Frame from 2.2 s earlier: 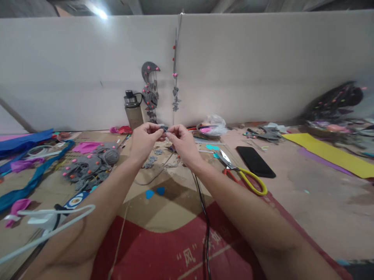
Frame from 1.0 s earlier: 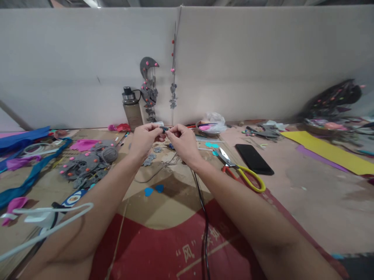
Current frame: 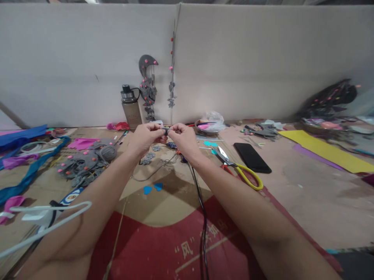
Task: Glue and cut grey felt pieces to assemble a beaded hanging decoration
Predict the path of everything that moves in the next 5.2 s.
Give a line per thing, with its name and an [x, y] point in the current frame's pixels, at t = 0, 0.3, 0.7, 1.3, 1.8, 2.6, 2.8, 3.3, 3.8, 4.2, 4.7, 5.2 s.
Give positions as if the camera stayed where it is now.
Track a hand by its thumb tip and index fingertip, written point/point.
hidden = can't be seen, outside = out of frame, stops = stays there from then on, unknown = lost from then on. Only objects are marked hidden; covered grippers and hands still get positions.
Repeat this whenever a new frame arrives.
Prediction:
small grey felt piece with string: [166, 131] [165, 132] [166, 133] [163, 132] [165, 135] [157, 151] [156, 151] [157, 152] [167, 142] [167, 142] [153, 128] [142, 120]
right hand: [170, 132]/[170, 134] [170, 132]/[170, 136] [170, 132]/[172, 135] [166, 133]/[167, 134] [168, 134]/[168, 136] [162, 155]/[162, 156] [161, 156]/[161, 157] [164, 153]/[163, 154] [170, 143]/[171, 146] [167, 142]/[169, 145] [164, 141]/[161, 141] [136, 175]/[142, 175]

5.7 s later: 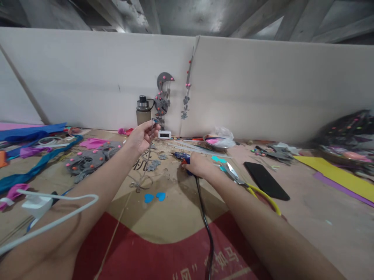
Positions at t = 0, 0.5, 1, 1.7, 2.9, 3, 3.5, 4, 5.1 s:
small grey felt piece with string: [155, 121] [156, 126] [160, 129] [162, 131] [163, 130] [165, 131] [176, 135] stops
blue hot glue gun: [184, 158] [194, 140] [184, 131] [181, 133] [186, 152] [186, 153] hidden hidden [191, 162]
left hand: [153, 123]/[153, 123] [154, 127]/[153, 127] [157, 130]/[156, 132] [161, 132]/[159, 134] [164, 132]/[161, 132] [167, 133]/[163, 133] [175, 138]/[174, 136] [177, 139]/[176, 136] [175, 135]/[173, 136]
right hand: [185, 165]/[190, 162] [191, 146]/[192, 146] [181, 143]/[180, 137] [179, 145]/[179, 135] unknown

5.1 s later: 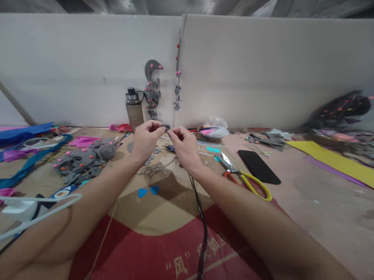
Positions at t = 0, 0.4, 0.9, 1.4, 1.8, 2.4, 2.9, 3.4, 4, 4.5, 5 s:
small grey felt piece with string: [167, 128] [168, 129] [169, 130] [172, 132] [168, 133] [171, 134] [173, 134] [166, 136] [171, 134] stops
left hand: [165, 128]/[163, 129] [167, 129]/[164, 130] [168, 131]/[167, 131] [170, 133]/[172, 132] [168, 133]/[167, 134] [171, 135]/[171, 136] [170, 142]/[172, 138] [166, 136]/[165, 136] [171, 133]/[170, 137] [169, 131]/[167, 134] [172, 132]/[171, 134]
right hand: [170, 131]/[169, 136] [172, 130]/[171, 135] [171, 131]/[171, 130] [175, 132]/[175, 134] [171, 133]/[171, 135] [175, 132]/[175, 136] [174, 141]/[172, 141] [172, 137]/[170, 132] [176, 132]/[177, 132] [174, 136]/[173, 135] [175, 132]/[176, 135]

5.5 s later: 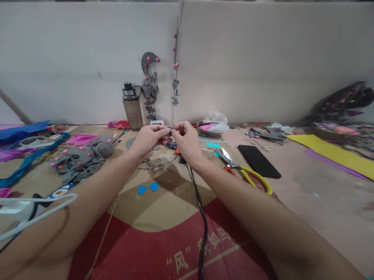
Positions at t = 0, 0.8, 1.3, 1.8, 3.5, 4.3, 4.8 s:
small grey felt piece with string: [171, 131] [144, 137] [146, 125] [145, 125] [147, 133] [150, 135] [150, 135]
blue hot glue gun: [178, 150] [178, 150] [177, 146] [179, 129] hidden [168, 137] [168, 138]
left hand: [173, 129]/[170, 132] [147, 130]/[144, 132] [147, 124]/[146, 127] [145, 123]/[145, 126] [146, 133]/[145, 137] [152, 132]/[150, 136] [152, 133]/[151, 136]
right hand: [174, 130]/[175, 130] [163, 148]/[161, 150] [178, 157]/[183, 154] [180, 143]/[179, 141] unknown

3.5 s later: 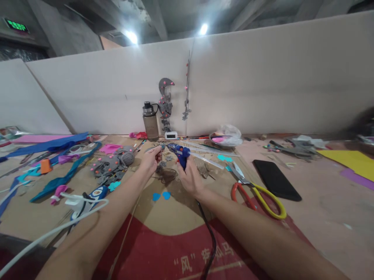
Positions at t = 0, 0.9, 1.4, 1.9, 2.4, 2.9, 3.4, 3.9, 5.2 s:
small grey felt piece with string: [162, 146] [165, 148] [166, 148] [164, 147] [169, 145] [178, 146] [179, 148] [179, 147] [183, 153]
blue hot glue gun: hidden [180, 153] [179, 153] [184, 149] [184, 157] [186, 161] [189, 166] stops
left hand: [162, 147]/[161, 150] [167, 146]/[165, 148] [167, 146]/[166, 149] [164, 146]/[164, 149] [169, 146]/[168, 147] [177, 148]/[175, 148] [179, 148]/[176, 149] [179, 148]/[176, 150] [181, 151]/[182, 151]

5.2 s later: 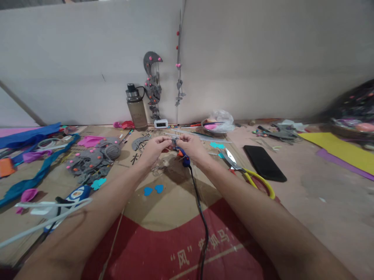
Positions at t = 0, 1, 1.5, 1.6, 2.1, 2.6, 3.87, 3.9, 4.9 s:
small grey felt piece with string: [174, 143] [173, 142] [172, 145] [172, 145] [172, 147] [167, 137] [152, 125] stops
blue hot glue gun: [183, 156] [183, 156] [183, 156] [183, 156] [183, 156] hidden [186, 127] [185, 126] [174, 129]
left hand: [172, 141]/[173, 142] [173, 143]/[171, 145] [172, 145]/[171, 146] [172, 146]/[172, 147] [173, 149]/[171, 150] [166, 139]/[165, 142] [151, 127]/[150, 128] [151, 127]/[149, 129] [155, 127]/[152, 129]
right hand: [176, 141]/[178, 144] [175, 140]/[175, 144] [174, 142]/[174, 141] [174, 143]/[174, 143] [174, 147]/[174, 148] [172, 144]/[171, 141] [185, 142]/[183, 134] [185, 141]/[183, 132] [175, 141]/[175, 137]

